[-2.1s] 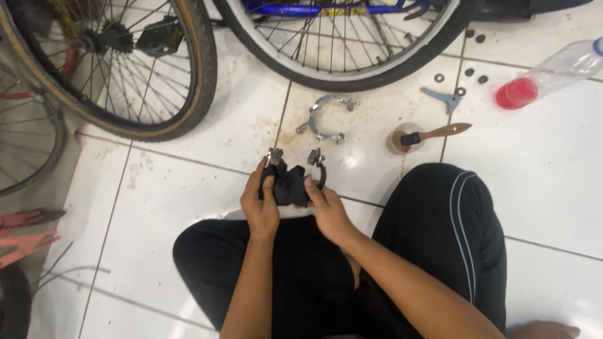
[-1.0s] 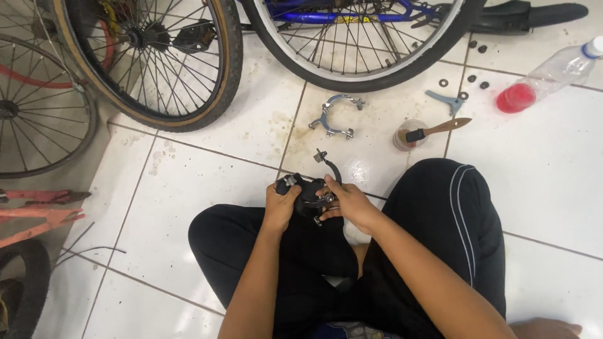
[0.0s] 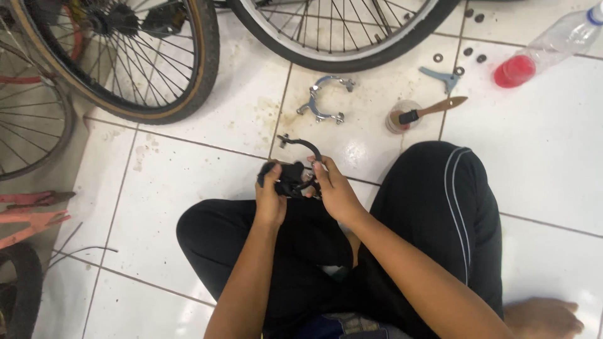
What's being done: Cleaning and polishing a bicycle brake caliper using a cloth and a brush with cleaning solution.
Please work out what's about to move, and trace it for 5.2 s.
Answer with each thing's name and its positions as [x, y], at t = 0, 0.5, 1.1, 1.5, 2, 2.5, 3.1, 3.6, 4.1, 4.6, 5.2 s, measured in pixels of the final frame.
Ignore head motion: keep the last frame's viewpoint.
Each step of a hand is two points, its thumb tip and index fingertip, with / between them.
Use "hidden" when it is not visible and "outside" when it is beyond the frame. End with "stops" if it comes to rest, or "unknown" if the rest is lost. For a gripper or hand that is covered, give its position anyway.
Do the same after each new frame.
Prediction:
black brake caliper: [307, 169] [321, 167] [307, 178] [309, 178] [312, 160] [304, 169] [303, 172] [304, 174] [308, 166] stops
black cloth: [285, 177] [274, 171] [292, 189] [294, 187] [280, 181] [291, 193] [298, 193] [298, 195] [292, 185] stops
left hand: [280, 163]/[277, 165] [233, 165]/[267, 147] [292, 157]/[294, 175] [265, 155]/[284, 171] [247, 161]/[272, 172] [275, 157]/[287, 179] [281, 157]/[292, 182] [274, 159]/[281, 167] [263, 156]/[290, 166] [277, 154]/[289, 175] [275, 160]/[290, 170]
right hand: [316, 162]/[308, 162] [341, 153]/[327, 158] [309, 173]/[313, 174] [311, 160]/[317, 149] [322, 158]/[315, 157] [313, 166]/[309, 167] [313, 173]/[307, 173] [319, 170]/[311, 169] [321, 162]/[314, 162] [314, 169]/[313, 166] [315, 166]/[314, 164]

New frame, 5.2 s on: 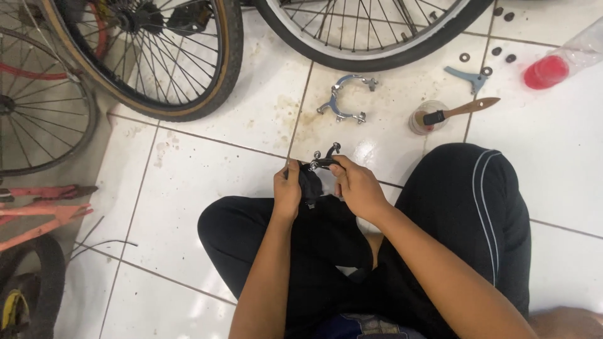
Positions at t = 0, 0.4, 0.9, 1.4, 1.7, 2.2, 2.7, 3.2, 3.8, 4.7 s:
black brake caliper: [322, 165] [330, 160] [336, 155] [341, 153] [349, 168] [354, 170] [328, 168] [323, 177] [324, 155] [323, 155]
black cloth: [309, 184] [313, 179] [299, 172] [298, 168] [329, 143] [356, 149] [344, 171] [340, 168] [360, 134] [366, 131]
left hand: [292, 158]/[305, 168] [296, 157]/[299, 161] [273, 160]/[285, 163] [282, 154]/[289, 158] [351, 152]/[326, 121] [310, 174]/[328, 118] [333, 166]/[338, 145] [335, 163]/[329, 148] [332, 154]/[325, 144] [326, 155]/[321, 145]
right hand: [334, 165]/[332, 162] [341, 159]/[335, 158] [354, 152]/[346, 151] [357, 153]/[350, 154] [361, 156]/[348, 157] [364, 149]/[357, 152] [355, 150]/[350, 181] [357, 149]/[345, 160] [344, 153]/[364, 140] [370, 136]/[377, 130]

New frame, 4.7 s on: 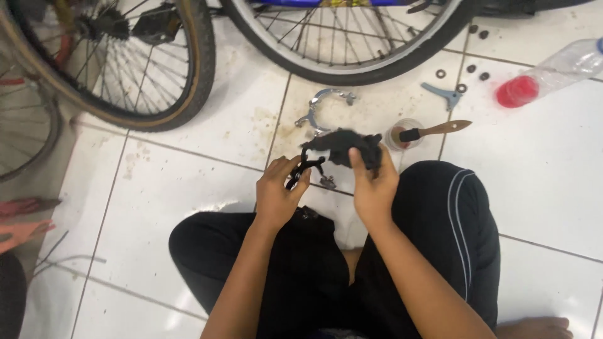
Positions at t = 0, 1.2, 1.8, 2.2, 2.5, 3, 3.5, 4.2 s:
black brake caliper: [305, 171] [287, 182] [279, 186] [281, 172] [305, 177] [309, 173] [307, 180] [282, 172]
black cloth: [349, 148] [302, 181] [326, 166] [312, 172] [315, 185] [335, 144] [320, 152] [324, 159]
left hand: [309, 171]/[303, 161] [265, 151]/[290, 135] [252, 148]/[276, 160] [249, 145]/[271, 137] [279, 153]/[295, 162] [287, 160]/[305, 155] [267, 153]/[299, 147] [264, 172]/[268, 168]
right hand: [353, 154]/[360, 146] [308, 204]/[299, 180] [325, 175]/[334, 164] [310, 186]/[316, 170] [320, 184]/[321, 180] [339, 174]/[344, 152] [318, 182]/[316, 163] [341, 186]/[330, 167]

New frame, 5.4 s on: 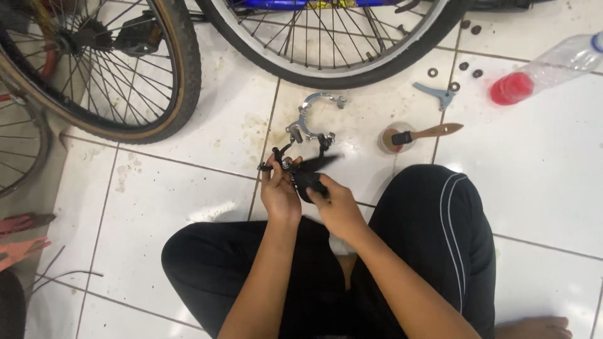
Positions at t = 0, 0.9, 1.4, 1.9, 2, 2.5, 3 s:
black brake caliper: [290, 162] [302, 150] stops
black cloth: [311, 177] [337, 144] [351, 158] [356, 153] [353, 153] [353, 152] [373, 208]
left hand: [272, 161]/[275, 154] [281, 137]/[265, 131] [338, 151]/[323, 124] [340, 161]/[348, 148] [342, 160]/[341, 147] [341, 165]/[330, 137] [321, 113]/[272, 71]
right hand: [309, 189]/[313, 180] [328, 157]/[331, 150] [350, 175]/[354, 159] [359, 162]/[365, 140] [355, 154]/[359, 142] [352, 172]/[357, 151] [454, 278]/[426, 221]

